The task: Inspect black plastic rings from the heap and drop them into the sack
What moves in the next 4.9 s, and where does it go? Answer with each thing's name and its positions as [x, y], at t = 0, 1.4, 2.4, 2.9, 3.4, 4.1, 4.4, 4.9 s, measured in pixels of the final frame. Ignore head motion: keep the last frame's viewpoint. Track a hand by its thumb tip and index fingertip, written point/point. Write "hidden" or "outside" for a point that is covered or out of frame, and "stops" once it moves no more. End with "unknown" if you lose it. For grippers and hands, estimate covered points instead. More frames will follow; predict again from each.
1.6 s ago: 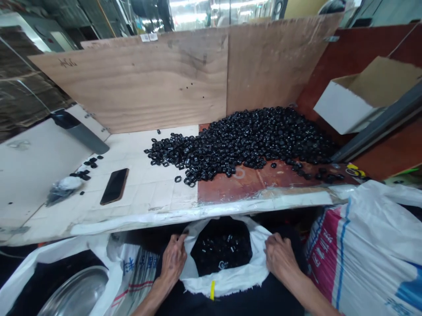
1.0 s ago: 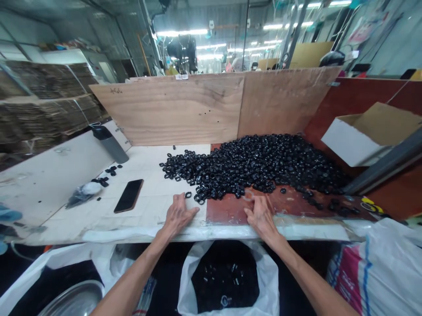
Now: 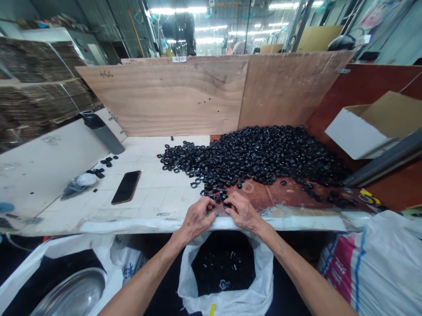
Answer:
left hand: [214, 212]/[215, 206] [222, 207]/[221, 200] stops

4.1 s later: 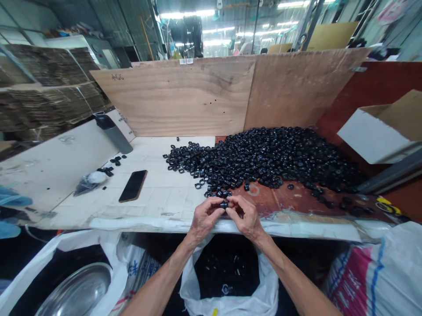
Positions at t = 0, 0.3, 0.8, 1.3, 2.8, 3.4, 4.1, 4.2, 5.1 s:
small bunch of black plastic rings: [224, 205] [224, 205] [224, 205] [224, 205] [229, 210] [230, 220] hidden hidden hidden
left hand: [223, 209]/[224, 203] [223, 209]/[224, 203] [223, 210]/[223, 203] [223, 209]/[224, 203] [222, 214]/[227, 210] [226, 228]/[231, 226] [228, 213]/[225, 203] [229, 210]/[226, 200] [225, 206]/[227, 199]
right hand: [228, 208]/[228, 208] [228, 208]/[227, 208] [229, 208]/[227, 206] [228, 207]/[224, 206] [229, 203]/[229, 215] [234, 217]/[232, 222] [266, 180]/[275, 175] [257, 181]/[266, 176] [242, 205]/[241, 201]

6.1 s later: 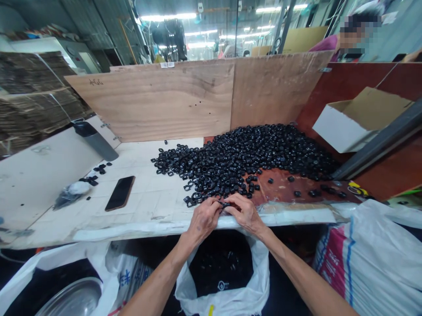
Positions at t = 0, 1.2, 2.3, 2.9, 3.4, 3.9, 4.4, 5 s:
small bunch of black plastic rings: [223, 204] [217, 205] [218, 204] [218, 205] [217, 205] [216, 204] stops
left hand: [219, 208]/[224, 208] [217, 210]/[218, 204] [216, 209]/[217, 204] [217, 209]/[219, 204] [218, 209]/[219, 205] [217, 209]/[218, 205] [215, 206]/[214, 203] [215, 207]/[215, 203]
right hand: [229, 207]/[224, 203] [220, 206]/[221, 208] [221, 206]/[218, 200] [221, 208]/[217, 201] [223, 206]/[217, 203] [221, 205]/[215, 204] [217, 203]/[220, 213] [218, 204]/[213, 201]

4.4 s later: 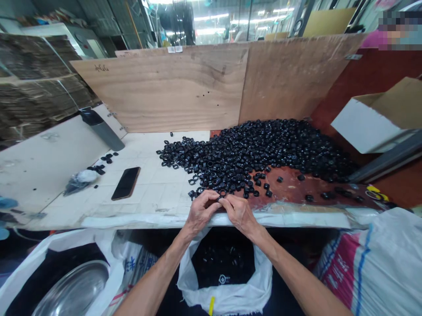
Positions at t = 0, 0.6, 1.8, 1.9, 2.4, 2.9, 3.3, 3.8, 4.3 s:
right hand: [223, 199]/[226, 210] [224, 201]/[218, 197] [224, 198]/[223, 203] [224, 200]/[222, 196] [223, 203]/[221, 198] [225, 203]/[223, 198] [223, 201]/[222, 196] [226, 199]/[223, 197] [225, 204]/[230, 215]

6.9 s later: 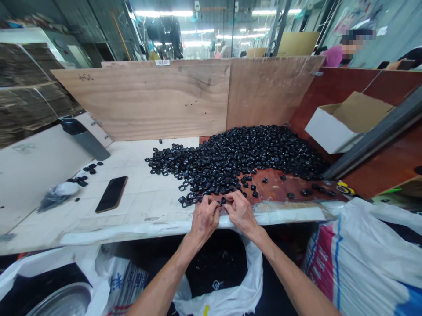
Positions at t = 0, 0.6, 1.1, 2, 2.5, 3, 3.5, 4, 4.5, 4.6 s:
left hand: [217, 206]/[220, 209] [220, 207]/[219, 201] [220, 208]/[219, 200] [220, 208]/[219, 202] stops
right hand: [230, 203]/[226, 199] [227, 205]/[222, 197] [227, 204]/[225, 197] [224, 206]/[223, 201] [222, 206]/[220, 208] [222, 207]/[219, 206] [221, 203]/[221, 212] [222, 204]/[221, 210] [223, 208]/[223, 209] [223, 209]/[221, 206]

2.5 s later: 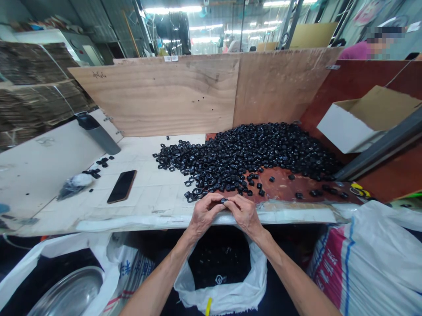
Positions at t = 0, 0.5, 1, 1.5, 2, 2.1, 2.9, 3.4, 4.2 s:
left hand: [224, 205]/[224, 201] [223, 204]/[224, 200] [225, 206]/[225, 202] [224, 205]/[224, 201] [223, 204]/[223, 200] [223, 205]/[224, 201] [213, 207]/[211, 201] [216, 204]/[218, 200] [220, 206]/[216, 198]
right hand: [227, 203]/[224, 205] [227, 203]/[224, 203] [226, 200]/[226, 208] [226, 201]/[225, 206] [228, 205]/[228, 206] [228, 205]/[226, 203] [242, 200]/[242, 196] [229, 199]/[227, 198] [223, 203]/[222, 200]

